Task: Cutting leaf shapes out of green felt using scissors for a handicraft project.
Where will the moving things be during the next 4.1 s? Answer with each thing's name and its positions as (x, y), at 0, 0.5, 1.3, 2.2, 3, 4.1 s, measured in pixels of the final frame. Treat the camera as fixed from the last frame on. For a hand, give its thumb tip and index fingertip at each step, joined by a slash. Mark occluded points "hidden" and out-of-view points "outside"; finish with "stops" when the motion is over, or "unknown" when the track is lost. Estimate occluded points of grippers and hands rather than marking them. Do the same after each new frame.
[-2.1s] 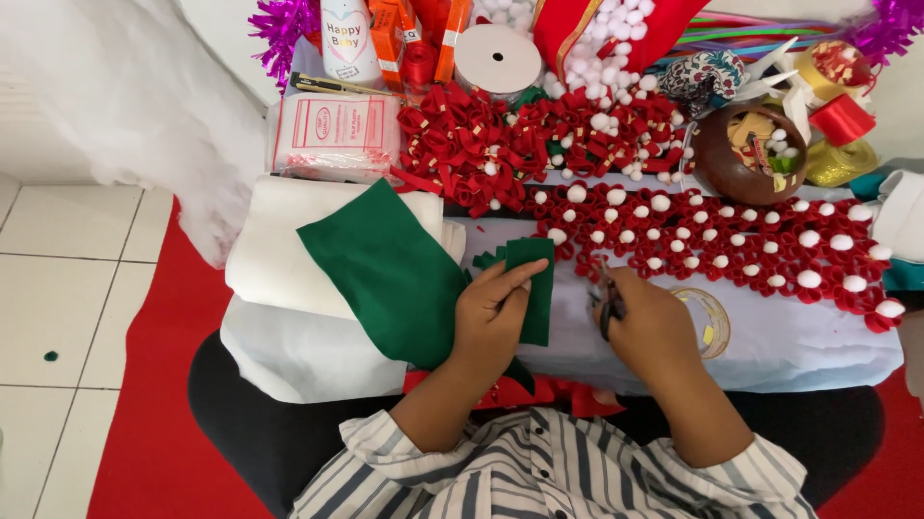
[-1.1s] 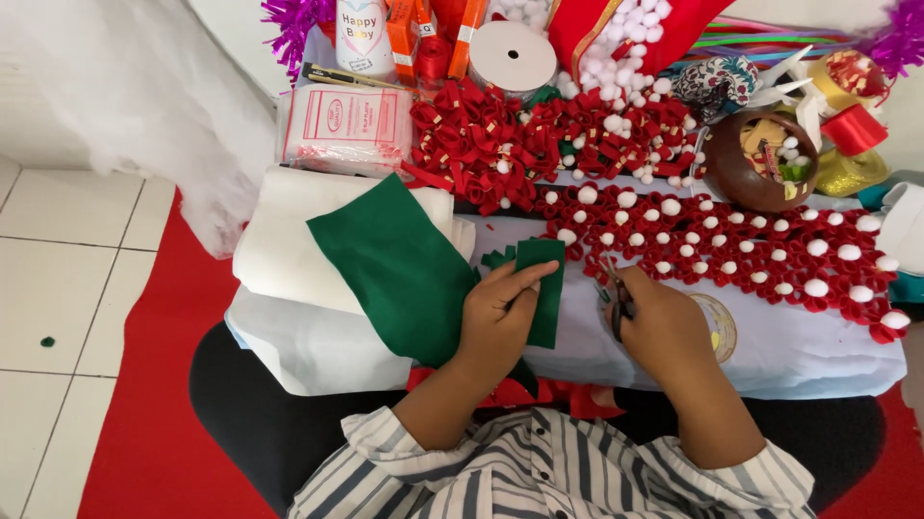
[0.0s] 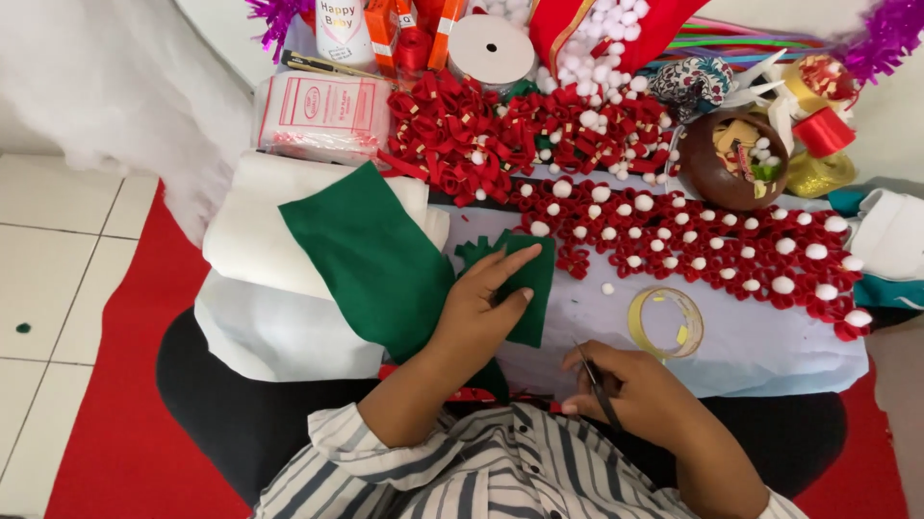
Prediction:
black-handled scissors: (595, 383) (621, 342) (676, 292) (670, 293) (646, 294) (643, 302)
small green felt rectangle: (527, 291) (544, 327) (591, 353) (610, 345) (595, 344) (558, 314)
left hand: (525, 301)/(540, 254) (552, 330)/(547, 299) (586, 331)/(604, 333) (613, 343)/(622, 352) (595, 325)/(592, 302) (560, 318)/(569, 320)
right hand: (569, 410)/(568, 372) (613, 378)/(603, 338) (641, 317)/(639, 282) (628, 313)/(639, 285) (616, 313)/(619, 289) (613, 321)/(617, 300)

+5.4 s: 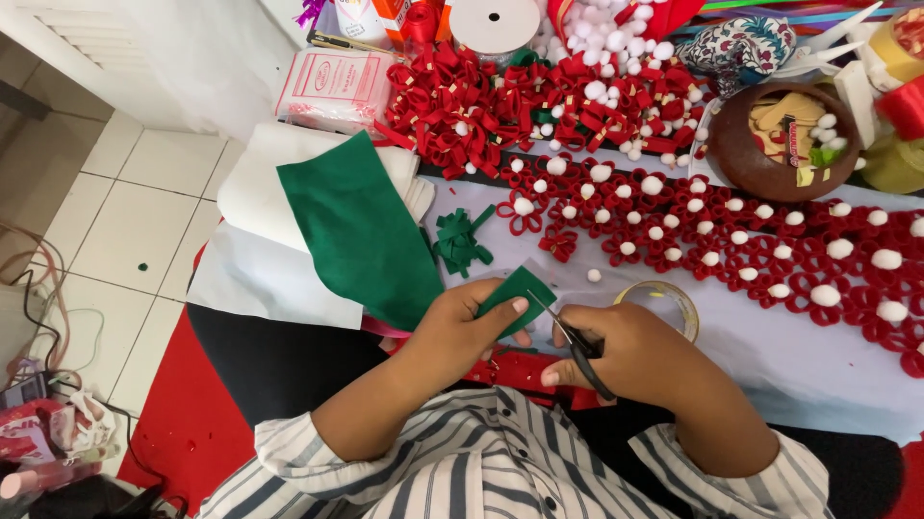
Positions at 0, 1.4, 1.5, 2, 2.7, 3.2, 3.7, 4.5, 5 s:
small green felt rectangle: (515, 301) (521, 311) (525, 316) (524, 317) (510, 299) (515, 305) (513, 304) (528, 323) (518, 319)
left hand: (518, 299)/(532, 306) (525, 313)/(535, 326) (531, 319)/(538, 336) (529, 319)/(536, 340) (523, 309)/(530, 320) (531, 314)/(534, 332) (526, 316)/(530, 330) (539, 341)/(538, 354) (521, 324)/(527, 335)

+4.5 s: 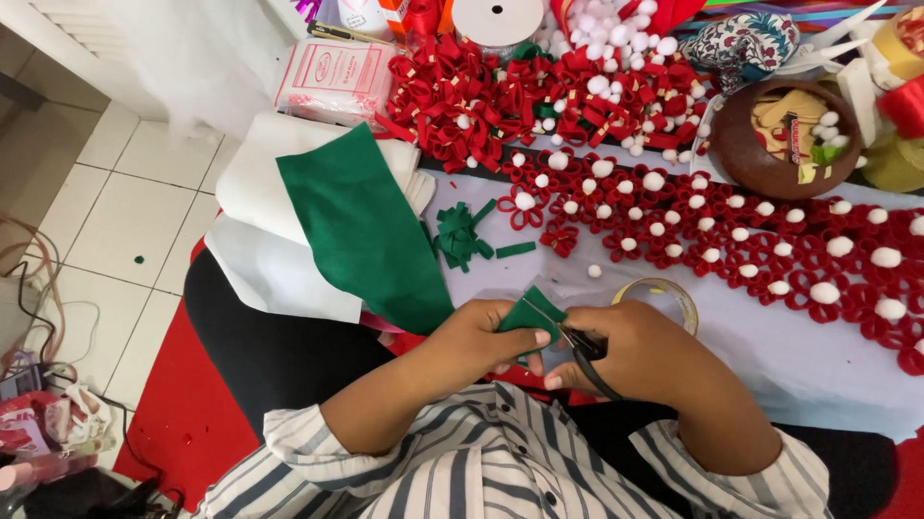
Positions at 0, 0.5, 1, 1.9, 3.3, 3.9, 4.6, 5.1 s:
black-handled scissors: (576, 343) (579, 331) (553, 350) (538, 345) (544, 334) stops
small green felt rectangle: (530, 320) (519, 316) (513, 321) (457, 291) (483, 292) (478, 294) (496, 313) (496, 312)
left hand: (540, 338)/(539, 352) (522, 322)/(528, 333) (531, 344)/(541, 311) (462, 297)/(484, 292) (490, 304)/(493, 312) (487, 293)/(485, 319) (508, 314)/(504, 335) (506, 315)/(501, 335)
right hand: (552, 379)/(574, 355) (558, 361)/(567, 339) (528, 398)/(548, 351) (538, 369)/(528, 316) (543, 361)/(534, 319) stops

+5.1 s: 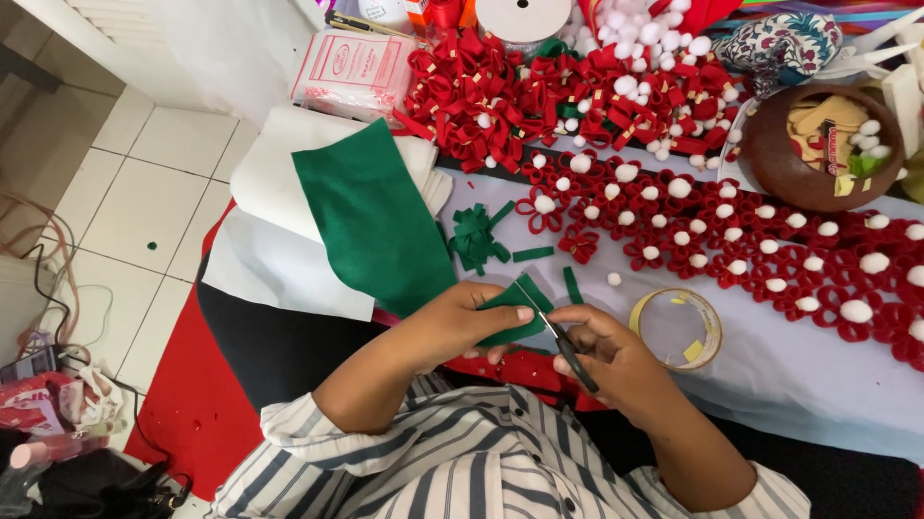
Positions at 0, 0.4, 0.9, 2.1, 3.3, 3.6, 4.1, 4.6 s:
black-handled scissors: (559, 336) (557, 335) (571, 318) (549, 347) (551, 339) (551, 338) stops
small green felt rectangle: (513, 310) (512, 310) (527, 288) (494, 273) (508, 282) (507, 282) (510, 283) (516, 293)
left hand: (523, 314)/(517, 334) (523, 314)/(516, 335) (508, 289)/(524, 258) (496, 301)/(507, 257) (511, 309)/(522, 260) (510, 308)/(520, 257) (513, 312)/(523, 259) (522, 321)/(535, 264)
right hand: (559, 361)/(547, 320) (556, 360)/(547, 321) (569, 333)/(562, 309) (540, 371)/(541, 337) (544, 360)/(541, 332) (543, 363)/(542, 334) (545, 357)/(542, 332) (546, 353)/(545, 329)

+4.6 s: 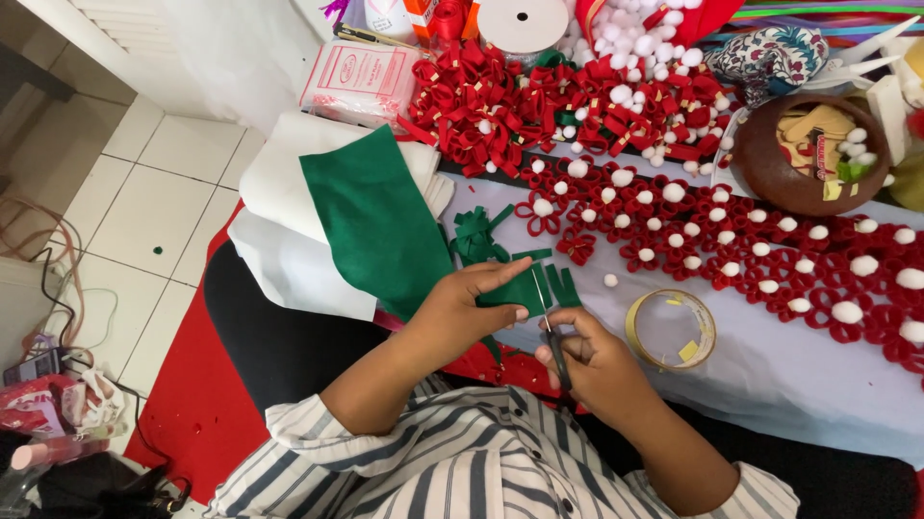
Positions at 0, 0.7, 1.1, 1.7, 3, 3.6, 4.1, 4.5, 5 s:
small green felt rectangle: (514, 293) (516, 299) (513, 295) (492, 262) (501, 280) (509, 290) (511, 293) (511, 297) (501, 279)
left hand: (519, 320)/(532, 264) (521, 327)/(538, 268) (523, 321)/(535, 265) (502, 284)/(503, 270) (508, 304)/(518, 261) (520, 304)/(524, 256) (519, 308)/(523, 256) (520, 312)/(525, 259) (488, 290)/(503, 282)
right hand: (544, 352)/(543, 329) (544, 348)/(544, 328) (544, 346)/(545, 325) (535, 357)/(536, 330) (536, 362)/(536, 335) (536, 351)/(539, 324) (536, 350)/(537, 324) (536, 348)/(540, 326) (554, 333)/(553, 315)

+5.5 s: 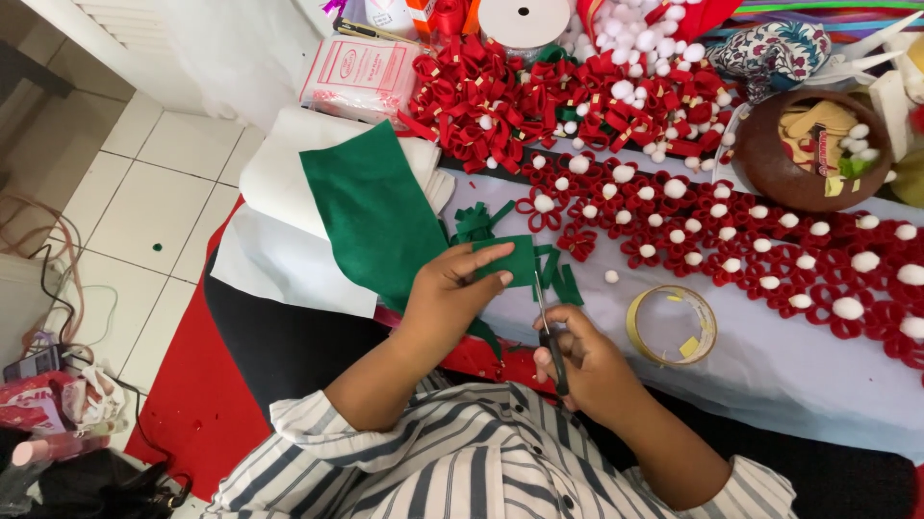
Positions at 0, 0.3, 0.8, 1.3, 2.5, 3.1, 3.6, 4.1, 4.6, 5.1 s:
small green felt rectangle: (505, 261) (509, 260) (510, 259) (514, 264) (517, 268) (517, 268) (528, 280) (530, 287) (517, 272) (519, 273)
left hand: (504, 280)/(508, 245) (511, 285)/(506, 238) (513, 280)/(502, 230) (520, 284)/(507, 232) (525, 289)/(512, 236) (523, 290)/(511, 236) (533, 303)/(524, 250) (538, 309)/(532, 257) (520, 291)/(513, 243) (528, 293)/(518, 242)

